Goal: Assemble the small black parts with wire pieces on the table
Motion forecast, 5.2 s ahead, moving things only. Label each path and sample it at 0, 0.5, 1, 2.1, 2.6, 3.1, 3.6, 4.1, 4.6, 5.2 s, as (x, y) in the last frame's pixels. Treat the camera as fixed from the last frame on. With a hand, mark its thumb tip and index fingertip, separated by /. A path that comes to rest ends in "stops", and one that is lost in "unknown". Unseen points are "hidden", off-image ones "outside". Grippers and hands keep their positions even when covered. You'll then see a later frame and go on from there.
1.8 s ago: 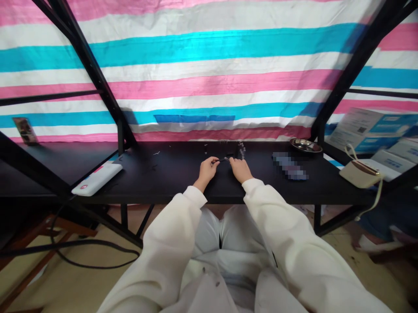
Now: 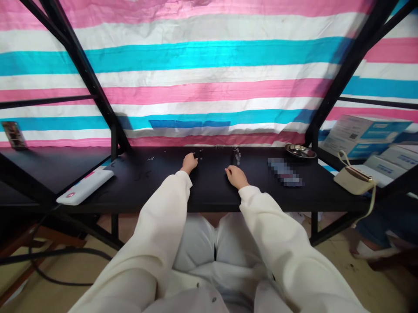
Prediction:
small black part with clear end: hidden hidden hidden hidden hidden hidden (228, 162) (220, 166) (221, 167) (220, 171)
thin wire piece: hidden hidden hidden (231, 175) (208, 167) (210, 167) (210, 165) (212, 165) (212, 166) (215, 169)
left hand: (197, 159)/(195, 158) (199, 159)/(196, 158) (197, 164)/(194, 162) (231, 177)/(231, 175) (210, 168)/(209, 167) (211, 168)/(210, 168) (210, 166)/(209, 166) (211, 166)/(209, 166) (211, 166)/(211, 165) (217, 170)/(216, 170)
right hand: (226, 169)/(227, 173) (226, 170)/(227, 174) (227, 169)/(228, 173) (238, 162)/(233, 165) (229, 168)/(235, 163) (229, 170)/(234, 165) (228, 173)/(227, 169) (225, 169)/(224, 172) (226, 168)/(227, 171) (223, 172)/(225, 173)

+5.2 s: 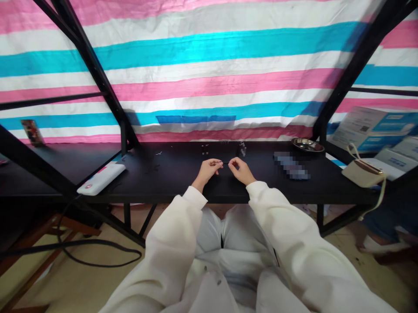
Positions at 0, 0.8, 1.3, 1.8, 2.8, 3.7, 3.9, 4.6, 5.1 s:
small black part with clear end: (226, 163) (220, 161) (214, 152) stops
small black part with clear end: hidden hidden hidden hidden (243, 153) (244, 153) (244, 154) (225, 160) (223, 160)
thin wire piece: hidden hidden hidden hidden hidden (235, 151) (230, 154) (216, 160) (216, 159)
left hand: (223, 164)/(222, 163) (218, 163)/(217, 161) (206, 160)/(208, 159) (206, 160)/(209, 159) (216, 162)/(217, 161) (236, 155)/(237, 155) (230, 155)/(230, 155) (214, 162)/(214, 160) (215, 160)/(213, 159)
right hand: (229, 165)/(230, 166) (223, 165)/(224, 165) (213, 155)/(213, 155) (211, 154)/(212, 153) (241, 164)/(242, 164) (243, 156)/(244, 157) (243, 158)/(243, 158) (228, 165)/(225, 164) (228, 165)/(223, 162)

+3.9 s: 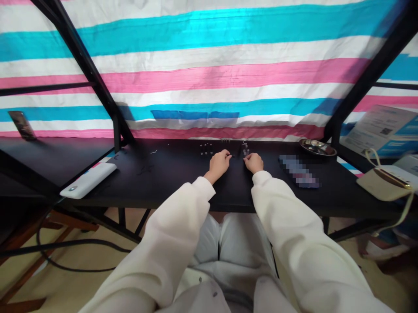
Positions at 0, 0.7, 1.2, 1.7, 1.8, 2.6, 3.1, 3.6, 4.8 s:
small black part with clear end: (246, 156) (225, 163) (223, 162) (222, 162) (221, 163) (219, 165) (218, 153) stops
thin wire piece: (231, 156) (215, 162) (215, 161) (216, 161) (216, 162) hidden hidden hidden hidden
left hand: (231, 157)/(231, 156) (213, 164)/(213, 162) (214, 163)/(212, 161) (216, 162)/(215, 161) (216, 163)/(216, 161) (216, 163)/(213, 162) (217, 172)/(219, 169) (219, 173)/(222, 170) (239, 155)/(239, 148)
right hand: (245, 159)/(245, 160) (228, 168)/(225, 166) (228, 167)/(223, 164) (227, 166)/(222, 161) (227, 166)/(221, 161) (222, 168)/(222, 167) (219, 157)/(218, 157) (216, 156)/(217, 155) (243, 155)/(246, 154)

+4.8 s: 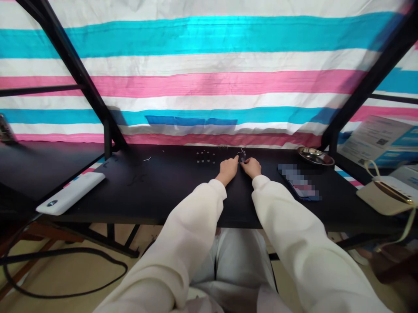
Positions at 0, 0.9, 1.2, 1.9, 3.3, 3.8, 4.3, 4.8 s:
small black part with clear end: (242, 159) (236, 170) (231, 174) (226, 177) (224, 181) (224, 170) (219, 165) (219, 165)
thin wire piece: (237, 156) (215, 170) (217, 172) (218, 174) hidden hidden hidden hidden
left hand: (237, 164)/(237, 157) (214, 173)/(210, 172) (216, 174)/(212, 173) (217, 175)/(215, 171) (222, 180)/(219, 178) (211, 174)/(211, 170) (212, 176)/(214, 173) (212, 177)/(215, 174)
right hand: (241, 163)/(244, 163) (235, 177)/(236, 177) (232, 178)/(232, 178) (233, 177)/(231, 179) (228, 179)/(227, 178) (224, 175)/(225, 174) (218, 166)/(220, 165) (222, 172)/(227, 167)

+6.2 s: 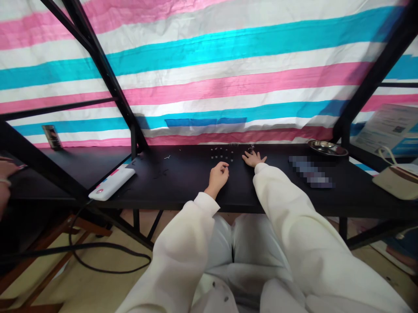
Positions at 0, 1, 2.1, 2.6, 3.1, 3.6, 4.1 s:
small black part with clear end: hidden (242, 151) (236, 161) (236, 164) (235, 167) (234, 169) (245, 155)
right hand: (242, 155)/(245, 152) (244, 155)/(240, 152) (236, 165)/(237, 169) (243, 168)/(238, 167) (240, 169)/(236, 168) (238, 172)/(232, 170) (242, 156)/(243, 157)

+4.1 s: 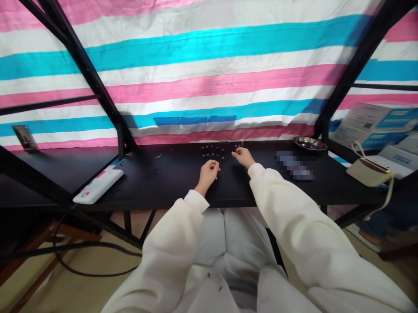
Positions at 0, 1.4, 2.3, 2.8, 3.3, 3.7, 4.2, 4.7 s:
small black part with clear end: (235, 152) (229, 155) (229, 155) (229, 155) (229, 155) (229, 155) (233, 151) (222, 158)
right hand: (232, 153)/(233, 155) (237, 175)/(242, 167) (236, 174)/(240, 167) (236, 175)/(240, 168) (236, 175)/(240, 168) (230, 160)/(237, 149) (231, 152)/(231, 149) (227, 159)/(220, 154)

